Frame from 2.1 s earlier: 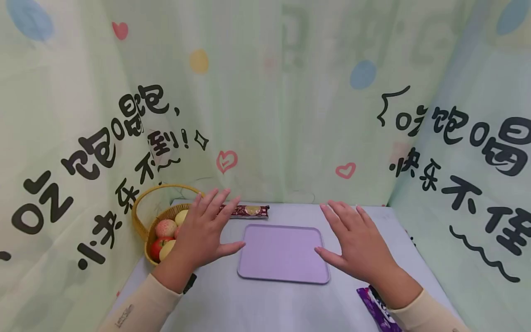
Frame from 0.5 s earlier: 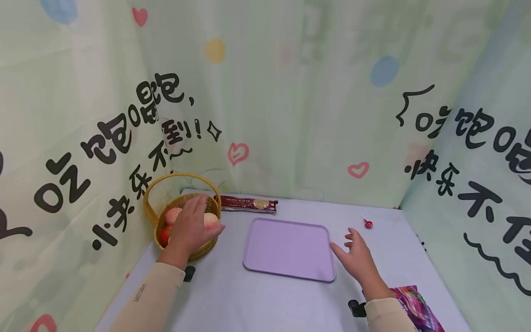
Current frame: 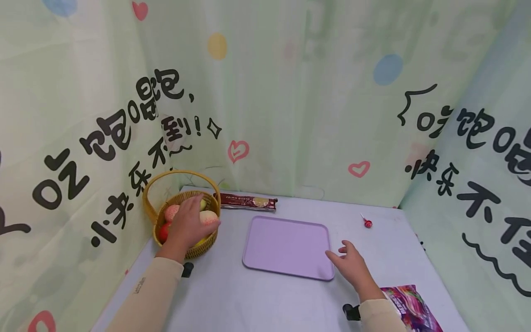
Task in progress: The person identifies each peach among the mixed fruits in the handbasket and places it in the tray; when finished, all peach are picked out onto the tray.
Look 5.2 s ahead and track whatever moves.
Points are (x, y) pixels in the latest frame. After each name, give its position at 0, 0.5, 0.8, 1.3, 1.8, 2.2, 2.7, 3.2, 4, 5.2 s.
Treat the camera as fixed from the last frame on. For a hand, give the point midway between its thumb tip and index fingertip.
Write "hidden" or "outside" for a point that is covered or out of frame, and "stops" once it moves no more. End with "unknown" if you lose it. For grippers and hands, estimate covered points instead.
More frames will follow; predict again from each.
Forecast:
small pink and cream peach: (208, 219) (208, 219) (208, 219) (208, 219) (209, 220) (210, 220) (210, 222) (210, 222) (213, 219) (251, 224)
left hand: (220, 208) (220, 209) (219, 210) (220, 212) (220, 213) (221, 216) (221, 221) (221, 221) (227, 220) (263, 223)
right hand: (340, 244) (338, 254) (335, 260) (338, 265) stops

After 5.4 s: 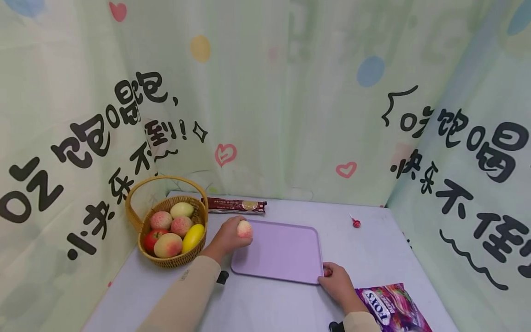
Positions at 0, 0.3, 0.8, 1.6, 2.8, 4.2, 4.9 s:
small pink and cream peach: (244, 230) (248, 230) (255, 230) (259, 229) stops
left hand: (257, 228) (260, 228) (267, 229) (267, 221) (265, 223) (257, 229) (237, 222)

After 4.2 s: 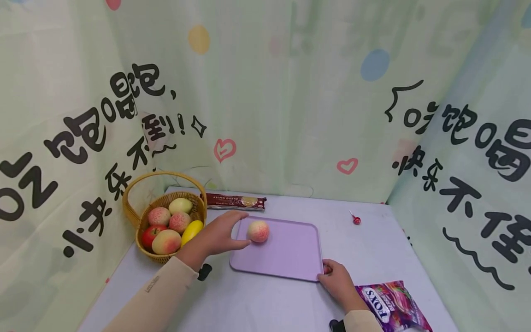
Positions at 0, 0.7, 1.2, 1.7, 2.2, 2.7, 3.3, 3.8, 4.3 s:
left hand: (257, 227) (236, 220) (220, 216) (207, 214) (196, 216) (193, 221) (193, 224) (188, 228) (187, 232)

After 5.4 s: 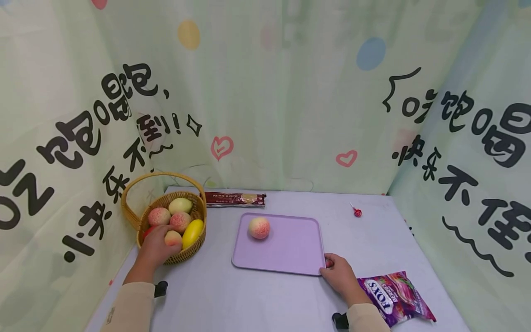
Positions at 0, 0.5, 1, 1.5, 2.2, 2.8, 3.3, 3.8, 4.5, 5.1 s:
large yellow-orange peach: (172, 240) (171, 239) (172, 236) (178, 230) (193, 225) (209, 227) (221, 230) (232, 233) (246, 234) (258, 233)
left hand: (187, 235) (186, 233) (187, 229) (195, 225) (211, 220) (227, 223) (239, 227) (250, 229) (264, 230) (274, 228)

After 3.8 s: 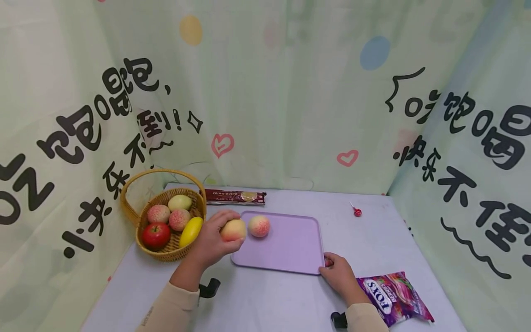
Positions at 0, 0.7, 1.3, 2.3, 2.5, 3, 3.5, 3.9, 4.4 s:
large yellow-orange peach: (233, 231) (247, 232) (258, 231) (269, 230) (273, 229) (277, 231) (283, 233) (286, 232) (288, 232)
left hand: (251, 228) (264, 229) (274, 227) (284, 224) (287, 224) (291, 225) (297, 225) (300, 226) (302, 225)

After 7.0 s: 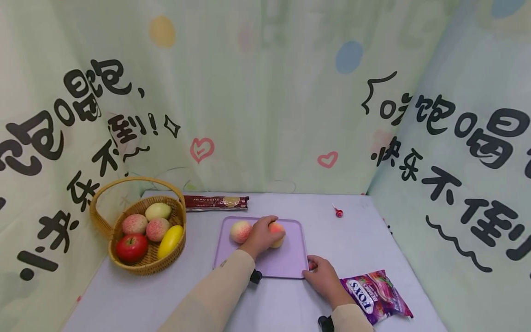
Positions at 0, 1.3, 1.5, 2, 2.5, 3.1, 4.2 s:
left hand: (287, 223) (291, 229) (292, 231) (292, 235) (287, 238) (269, 234) (241, 221)

